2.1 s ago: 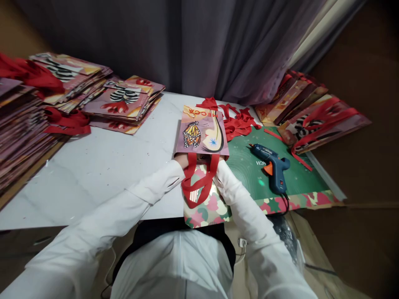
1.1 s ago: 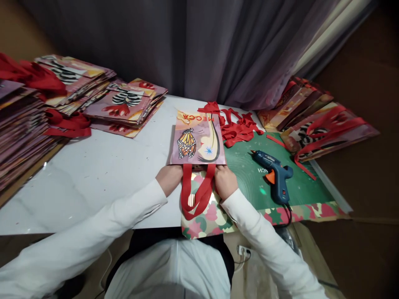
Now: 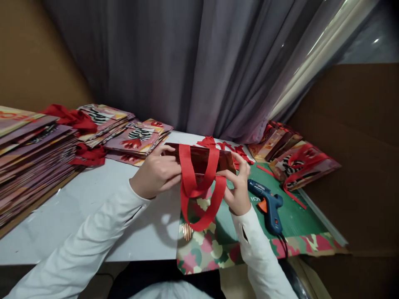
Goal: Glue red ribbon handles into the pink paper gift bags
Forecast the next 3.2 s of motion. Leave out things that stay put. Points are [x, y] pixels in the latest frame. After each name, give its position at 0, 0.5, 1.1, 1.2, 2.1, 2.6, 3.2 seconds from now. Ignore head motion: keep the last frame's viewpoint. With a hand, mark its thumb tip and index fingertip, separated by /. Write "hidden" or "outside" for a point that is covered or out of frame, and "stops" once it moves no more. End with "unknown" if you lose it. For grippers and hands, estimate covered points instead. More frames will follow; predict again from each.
pink gift bag with red handles: [203, 162] [189, 180] [189, 178] [188, 177] [188, 178] [186, 176] [181, 184]
left hand: [181, 171]/[182, 177] [196, 137]/[200, 138] [179, 122]/[174, 135] [182, 120]/[179, 133] [200, 120]/[208, 119] [155, 111]/[162, 123] [165, 170]/[158, 157]
right hand: [219, 177]/[214, 177] [219, 148]/[218, 163] [219, 154]/[215, 155] [218, 154]/[215, 157] [215, 165]/[218, 147] [212, 164]/[218, 159] [209, 171]/[215, 163]

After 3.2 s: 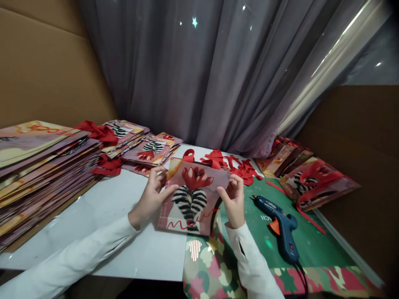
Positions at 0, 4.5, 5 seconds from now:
pink gift bag with red handles: [192, 198] [11, 144] [8, 125]
left hand: [178, 183]/[171, 170] outside [242, 214]/[240, 200]

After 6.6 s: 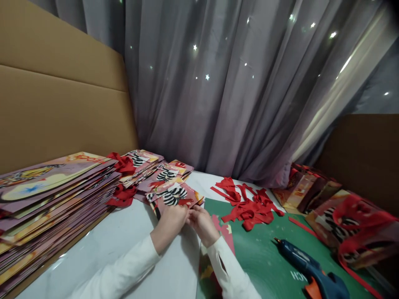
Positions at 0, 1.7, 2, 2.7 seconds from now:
pink paper gift bag: [175, 198] [203, 201] [200, 178] [204, 166]
pink paper gift bag: [163, 177] [163, 177] [163, 177] [149, 181]
left hand: [187, 210]/[185, 214] [174, 187]/[177, 183] [173, 190]/[172, 182] [160, 196]/[163, 194]
right hand: [187, 210]/[190, 208] [245, 190]/[236, 189] [195, 208]/[207, 191] [204, 182]/[212, 177]

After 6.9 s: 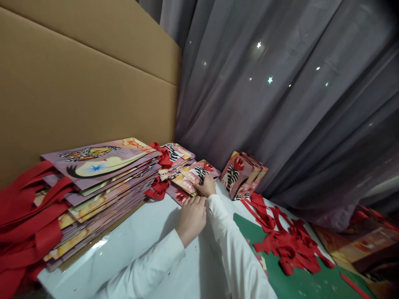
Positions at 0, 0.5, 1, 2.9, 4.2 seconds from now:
pink paper gift bag: hidden [218, 172] [248, 216] [251, 240] [239, 179]
pink paper gift bag: hidden hidden [196, 178] [196, 178] [192, 188]
left hand: [203, 208]/[207, 203] [199, 184]/[188, 183] [215, 206]/[201, 195] [211, 204]/[215, 204] [189, 205]/[197, 195]

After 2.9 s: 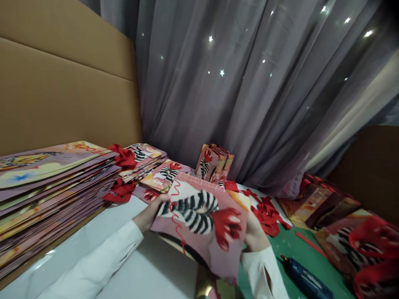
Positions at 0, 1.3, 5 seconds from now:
pink paper gift bag: [201, 220] [203, 170] hidden
pink paper gift bag: [163, 176] [161, 187] [207, 179]
left hand: [171, 197]/[180, 197] [157, 204]/[167, 193] [171, 191]/[175, 188]

